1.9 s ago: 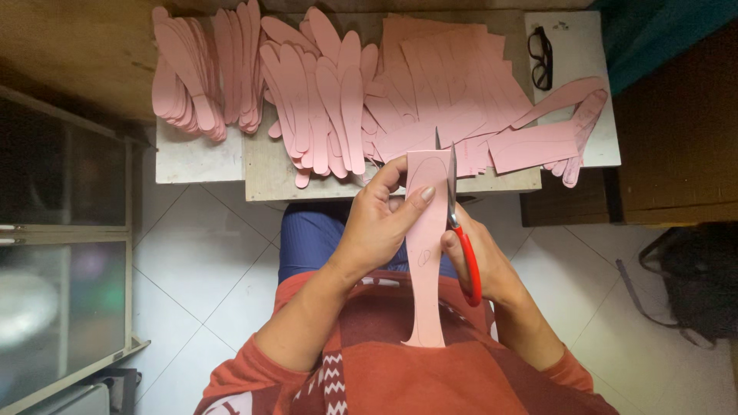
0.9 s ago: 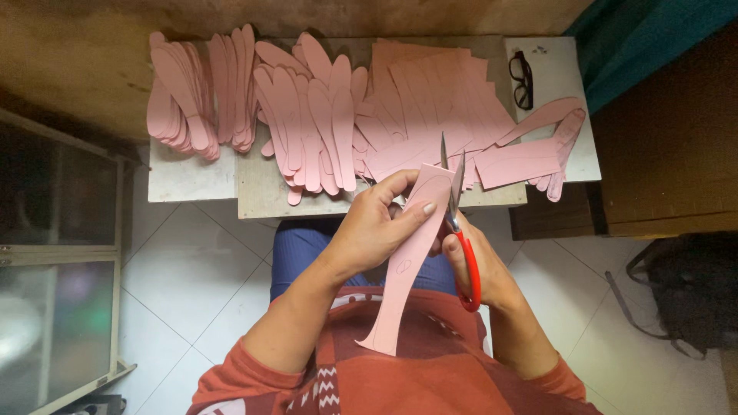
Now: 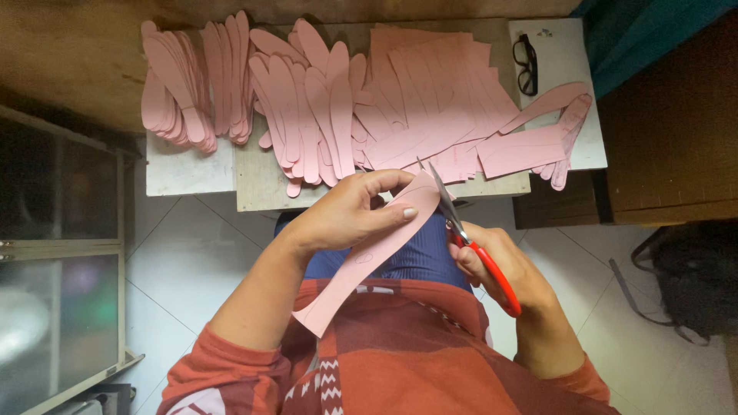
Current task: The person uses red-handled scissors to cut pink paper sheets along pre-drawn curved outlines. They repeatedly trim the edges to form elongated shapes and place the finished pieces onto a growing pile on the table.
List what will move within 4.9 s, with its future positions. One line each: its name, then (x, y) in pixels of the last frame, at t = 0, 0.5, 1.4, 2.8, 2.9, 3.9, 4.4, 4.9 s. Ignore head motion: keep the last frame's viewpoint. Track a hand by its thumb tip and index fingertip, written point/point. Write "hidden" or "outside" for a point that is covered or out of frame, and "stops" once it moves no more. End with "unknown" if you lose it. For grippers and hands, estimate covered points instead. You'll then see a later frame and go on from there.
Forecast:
red-handled scissors: (457, 227) (460, 207) (448, 221) (436, 227) (435, 227) (442, 237) stops
narrow pink paper strip: (369, 255) (365, 181) (336, 188) (342, 129) (344, 130) (366, 128) (367, 127) (368, 137)
left hand: (414, 214)/(426, 191) (429, 196)/(441, 159) (408, 192)/(417, 185) (409, 191)/(406, 177) (408, 192)/(407, 178) (414, 202)/(414, 184) (413, 200)/(412, 183) (411, 199)/(408, 178)
right hand: (452, 247)/(459, 260) (466, 221)/(435, 240) (456, 245)/(432, 250) (439, 254)/(410, 234) (438, 253)/(411, 235) (439, 261)/(420, 233) (434, 247)/(436, 260) (427, 263)/(421, 225)

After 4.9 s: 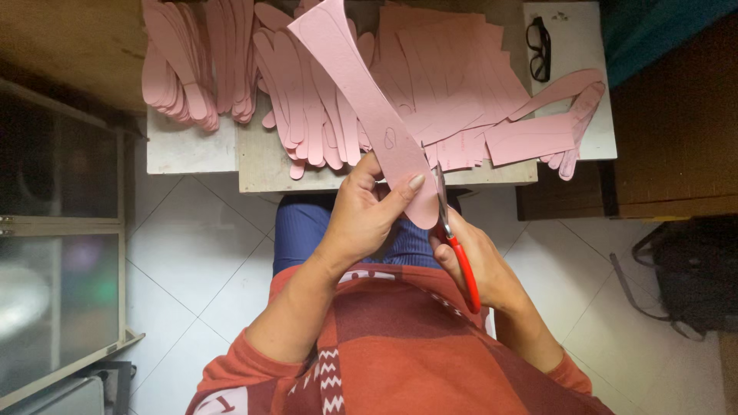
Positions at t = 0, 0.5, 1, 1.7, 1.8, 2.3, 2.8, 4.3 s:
red-handled scissors: (445, 225) (443, 223) (463, 211) (445, 230) (446, 232) (444, 232) (444, 231) (441, 227)
narrow pink paper strip: (376, 118) (375, 118) (395, 135) (418, 205) (418, 206) (419, 208) (418, 209) (422, 229)
left hand: (418, 182)/(415, 161) (414, 176)/(410, 158) (424, 185)/(422, 165) (407, 186)/(398, 144) (408, 187)/(399, 145) (410, 187)/(401, 146) (405, 177)/(396, 143) (402, 159)/(393, 135)
right hand: (432, 248)/(426, 211) (433, 234)/(440, 247) (441, 231)/(442, 234) (418, 248)/(405, 215) (427, 243)/(408, 215) (417, 253)/(401, 224) (420, 252)/(412, 233) (421, 240)/(430, 237)

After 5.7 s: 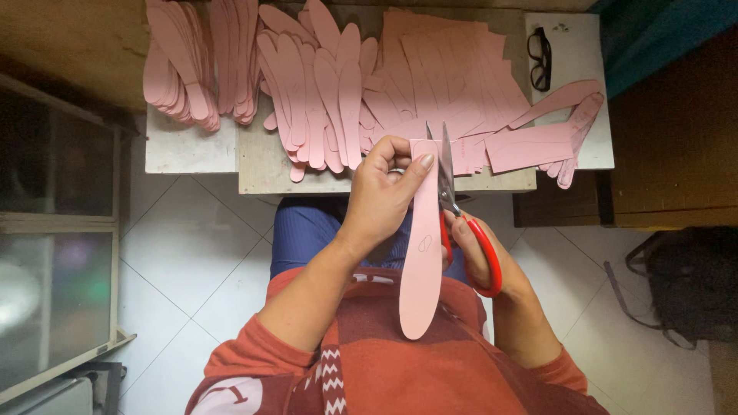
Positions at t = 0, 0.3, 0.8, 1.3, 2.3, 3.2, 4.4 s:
red-handled scissors: (450, 206) (453, 205) (454, 206) (457, 210) (457, 223) (451, 193) (439, 220)
narrow pink paper strip: (424, 239) (428, 251) (422, 251) (400, 258) (359, 257) (331, 205) (323, 203)
left hand: (427, 159)/(423, 155) (439, 170)/(435, 165) (438, 172)/(434, 167) (439, 181)/(441, 176) (424, 203)/(430, 191) (405, 178)/(417, 156) (403, 179)/(412, 158)
right hand: (455, 220)/(430, 230) (449, 217)/(427, 188) (455, 217)/(425, 205) (454, 235)/(429, 189) (451, 243)/(452, 248) (458, 208)/(422, 213) (441, 247)/(427, 245)

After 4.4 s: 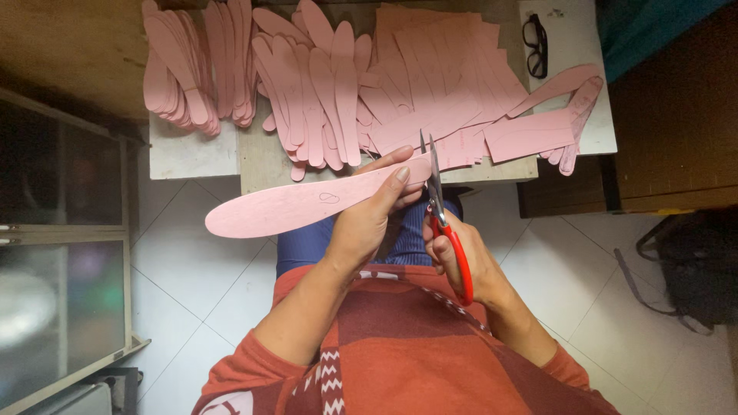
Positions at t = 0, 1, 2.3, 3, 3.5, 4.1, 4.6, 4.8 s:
red-handled scissors: (438, 211) (442, 214) (441, 208) (439, 217) (438, 214) (437, 213) (433, 210) (432, 194)
narrow pink paper strip: (323, 199) (317, 187) (323, 131) (345, 91) (373, 88) (376, 85) (346, 67) (340, 63)
left hand: (400, 172)/(409, 151) (404, 170)/(413, 154) (418, 174)/(411, 152) (407, 170)/(391, 147) (419, 176)/(407, 144) (415, 174)/(404, 144) (371, 144)/(360, 113) (361, 135)/(352, 108)
right hand: (441, 237)/(428, 237) (443, 242)/(434, 240) (442, 238)/(420, 219) (439, 242)/(433, 244) (436, 239)/(424, 231) (430, 228)/(438, 252) (428, 224)/(431, 248) (421, 204)/(427, 228)

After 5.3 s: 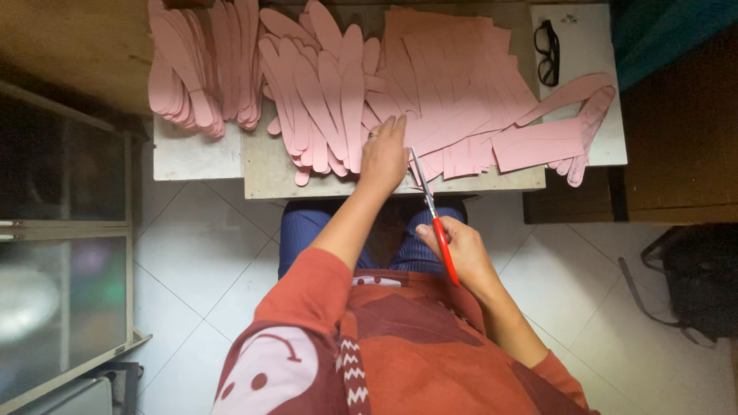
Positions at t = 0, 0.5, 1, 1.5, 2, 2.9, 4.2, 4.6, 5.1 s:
red-handled scissors: (430, 205) (423, 215) (414, 225) (397, 243) (394, 267) (421, 247) (440, 236) (442, 233) (433, 245)
wide pink sheet with two outlines: (438, 126) (438, 122) (334, 89) (305, 116) (282, 177) (324, 163) (366, 97) (361, 101) (335, 136)
left hand: (410, 145)/(405, 105) (412, 142)/(411, 123) (359, 145)/(343, 121) (352, 160)/(328, 131) (349, 178)/(295, 140) (391, 197)/(366, 150) (408, 188)/(397, 144) (403, 188)/(393, 144) (379, 165)/(368, 129)
right hand: (419, 229)/(434, 239) (415, 246)/(419, 233) (410, 251)/(401, 246) (392, 267)/(390, 269) (392, 294)/(380, 284) (426, 282)/(407, 270) (444, 261)/(431, 273) (440, 257)/(443, 275) (436, 273)/(416, 271)

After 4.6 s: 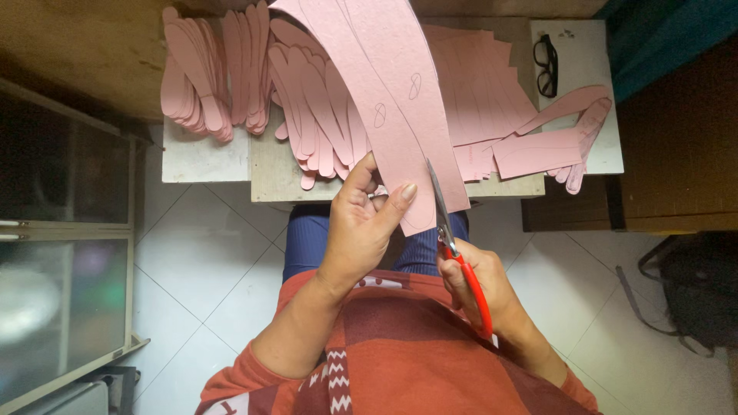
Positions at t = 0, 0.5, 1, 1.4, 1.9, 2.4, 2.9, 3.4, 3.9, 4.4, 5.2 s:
wide pink sheet with two outlines: (397, 100) (383, 112) (416, 135) (417, 136) (409, 136) (417, 139) (442, 170) (441, 171) (437, 169) (441, 199) (435, 199)
left hand: (410, 191)/(400, 149) (387, 168)/(377, 134) (411, 199)/(406, 162) (413, 200)/(407, 161) (406, 199)/(401, 157) (397, 182)/(381, 141) (415, 210)/(406, 164) (416, 209)/(405, 163) (413, 205)/(403, 163) (420, 199)/(411, 165) (417, 202)/(412, 165)
right hand: (444, 259)/(446, 278) (440, 275)/(420, 273) (446, 263)/(424, 271) (447, 259)/(434, 282) (443, 260)/(449, 284) (452, 271)/(424, 274) (457, 268)/(426, 263) (454, 263)/(431, 264) (452, 253)/(447, 274) (442, 264)/(429, 254) (439, 254)/(430, 244)

